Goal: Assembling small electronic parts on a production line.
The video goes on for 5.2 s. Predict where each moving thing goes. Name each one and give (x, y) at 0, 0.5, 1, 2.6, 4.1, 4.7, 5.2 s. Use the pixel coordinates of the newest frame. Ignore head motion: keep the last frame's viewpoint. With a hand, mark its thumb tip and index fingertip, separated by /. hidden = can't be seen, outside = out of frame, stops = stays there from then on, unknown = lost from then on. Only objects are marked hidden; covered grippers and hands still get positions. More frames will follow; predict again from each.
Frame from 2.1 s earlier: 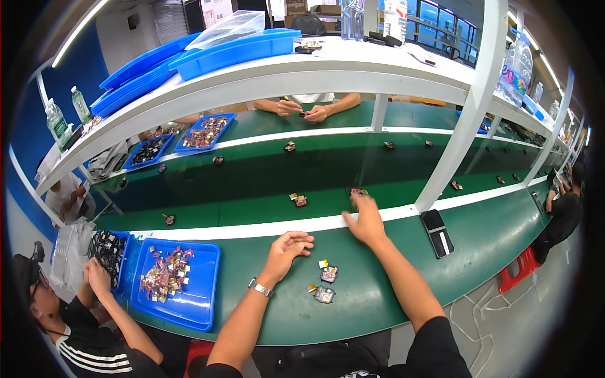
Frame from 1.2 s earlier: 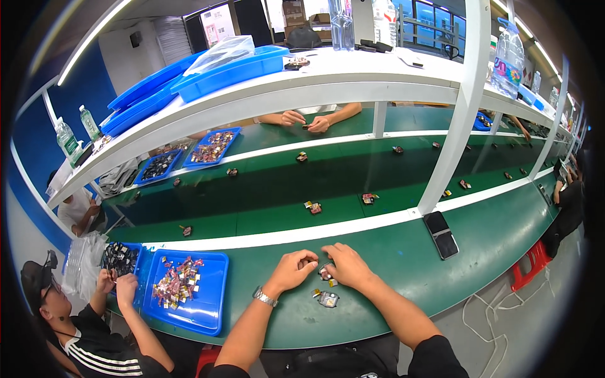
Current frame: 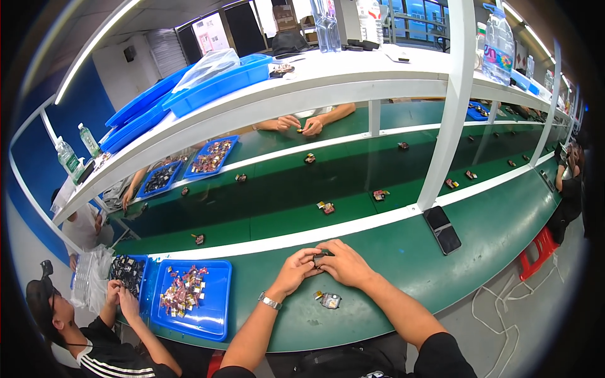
small black electronic module with red board: (320, 259) (318, 263) (319, 261) (313, 256) (323, 206) (336, 206) (336, 206)
small black electronic module with red board: (327, 208) (327, 208) (327, 208) (327, 208) (376, 198) (331, 245) (309, 260)
left hand: (313, 263)/(320, 250) (314, 267)/(319, 255) (312, 261)/(319, 254) (309, 255)/(313, 247) (314, 205)/(315, 202) (306, 240)/(316, 242) (307, 254)/(314, 245)
right hand: (323, 268)/(321, 263) (322, 269)/(319, 266) (320, 267)/(318, 263) (318, 261)/(315, 254) (368, 208)/(384, 198) (337, 251)/(329, 227) (321, 262)/(310, 254)

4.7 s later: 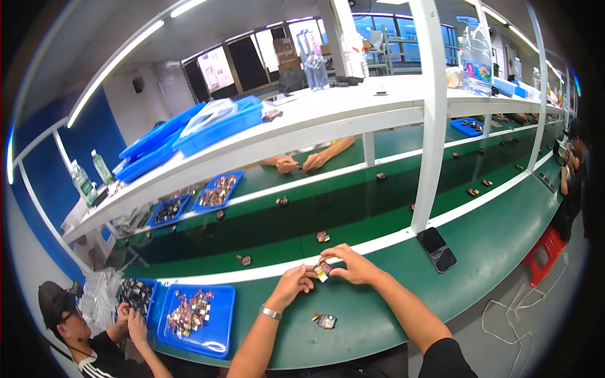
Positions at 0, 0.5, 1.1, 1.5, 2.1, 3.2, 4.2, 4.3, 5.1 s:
small black electronic module with red board: (323, 269) (295, 283) (298, 282) (301, 282) (305, 280) (307, 282) (304, 282) (304, 282) (320, 264)
left hand: (303, 267)/(313, 269) (304, 279)/(312, 271) (309, 285)/(313, 275) (310, 289)/(313, 276) (305, 286)/(310, 278) (304, 283)/(305, 276) (304, 283)/(308, 275) (304, 283)/(308, 275) (301, 280)/(300, 269)
right hand: (332, 275)/(323, 253) (317, 286)/(307, 279) (317, 287)/(316, 283) (316, 289)/(316, 287) (313, 290)/(312, 285) (312, 288)/(307, 283) (314, 287)/(309, 282) (314, 286)/(309, 282) (322, 266)/(320, 255)

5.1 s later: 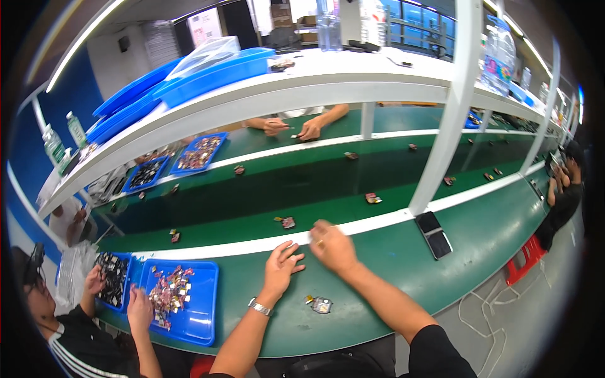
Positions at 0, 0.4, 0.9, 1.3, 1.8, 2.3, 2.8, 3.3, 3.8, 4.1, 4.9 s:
small black electronic module with red board: (318, 240) (334, 206) (354, 203) stops
small black electronic module with red board: (287, 223) (287, 223) (291, 235) (299, 273) (307, 262) (309, 260) (313, 261) (312, 262) (308, 258) (310, 258) (302, 260)
left hand: (294, 257)/(292, 243) (291, 259)/(293, 258) (281, 253)/(281, 251) (295, 258)/(306, 261) (298, 262)/(304, 250) (302, 268)/(305, 252) (298, 266)/(303, 254) (297, 263)/(303, 253) stops
right hand: (316, 242)/(315, 229) (325, 210)/(333, 195) (299, 240)/(303, 217) (311, 273)/(301, 245) (314, 265)/(309, 258) (309, 267)/(307, 264) (307, 270)/(306, 266) (305, 268)/(302, 263) (302, 269)/(297, 261) (302, 267)/(299, 261) (307, 262)/(304, 258)

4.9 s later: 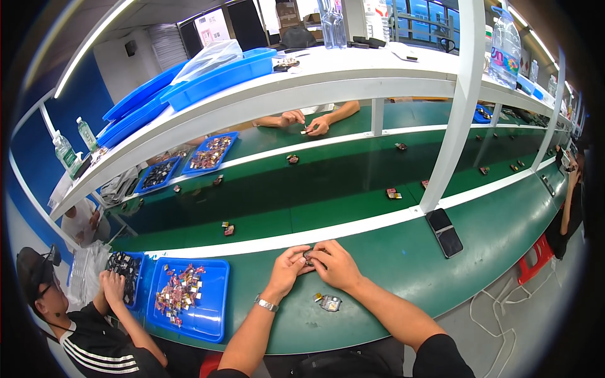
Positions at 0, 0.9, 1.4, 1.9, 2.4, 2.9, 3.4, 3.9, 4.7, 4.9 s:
small black electronic module with red board: (308, 258) (309, 257) (309, 258) (308, 253) (330, 201) (388, 191) stops
small black electronic module with silver face: (330, 303) (330, 303) (330, 303) (330, 303) (330, 303) (332, 302) (320, 251) (316, 263) (313, 266) (313, 260)
left hand: (304, 258)/(309, 248) (305, 259)/(311, 249) (305, 259)/(310, 250) (303, 257)/(307, 246) (303, 250)/(304, 244) (316, 261)/(320, 260) (309, 254)/(317, 250) (314, 266)/(320, 258) (309, 263)/(314, 252) (310, 262)/(313, 248)
right hand: (316, 260)/(313, 256) (318, 262)/(314, 258) (315, 262)/(312, 257) (311, 264)/(309, 254) (325, 209)/(330, 196) (335, 310)/(337, 287) (317, 262)/(325, 240) (324, 256)/(317, 244) (325, 266)/(317, 262) (321, 268)/(317, 262)

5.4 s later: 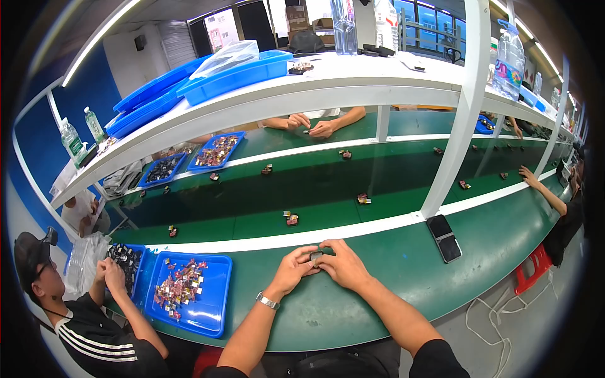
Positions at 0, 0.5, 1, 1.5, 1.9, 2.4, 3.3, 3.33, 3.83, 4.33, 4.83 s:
small black electronic module with silver face: (317, 257) (318, 262) (317, 260) (318, 260) (315, 258) (315, 256) (310, 257) (310, 257) (310, 257) (311, 255) (323, 234)
left hand: (313, 263)/(317, 249) (313, 266)/(318, 253) (311, 260)/(317, 252) (311, 260)/(316, 253) (310, 260)/(314, 252) (307, 257)/(309, 249) (302, 253)/(305, 244) (303, 252)/(305, 244) (305, 253)/(308, 245) (306, 253)/(310, 245) (302, 248)/(300, 233)
right hand: (322, 266)/(320, 262) (321, 270)/(321, 266) (319, 266)/(317, 261) (318, 266)/(316, 260) (316, 267)/(313, 260) (314, 263)/(311, 257) (310, 258)/(310, 254) (310, 258)/(310, 254) (312, 257)/(313, 253) (312, 257)/(313, 251) (318, 234)/(321, 223)

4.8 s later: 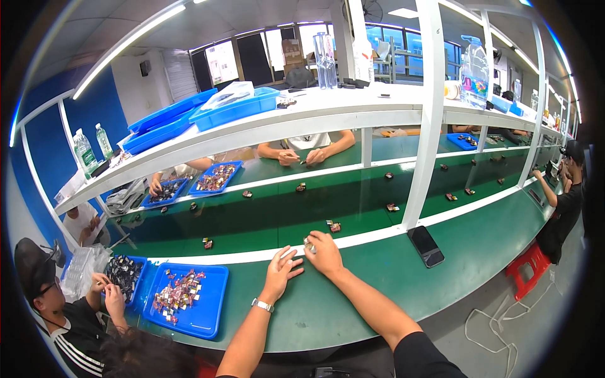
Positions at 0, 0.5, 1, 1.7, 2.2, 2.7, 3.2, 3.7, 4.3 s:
small black electronic module with silver face: (310, 247) (328, 229) stops
small black electronic module with red board: (335, 227) (333, 221) (363, 244) (442, 301) (426, 296) (374, 303) (278, 250) (266, 246) (278, 248)
left hand: (291, 260)/(290, 247) (293, 268)/(295, 261) (294, 264)/(294, 261) (288, 268)/(290, 266) (285, 268)/(286, 265) (296, 271)/(302, 272) (288, 264)/(293, 256) (292, 272)/(296, 263) (291, 274)/(296, 265)
right hand: (306, 249)/(309, 238) (329, 228)/(342, 214) (348, 236)/(360, 225) (383, 279)/(391, 264) (383, 281)/(391, 265) (336, 294)/(331, 273) (300, 270)/(295, 262) (300, 275)/(298, 271) (298, 277)/(297, 274)

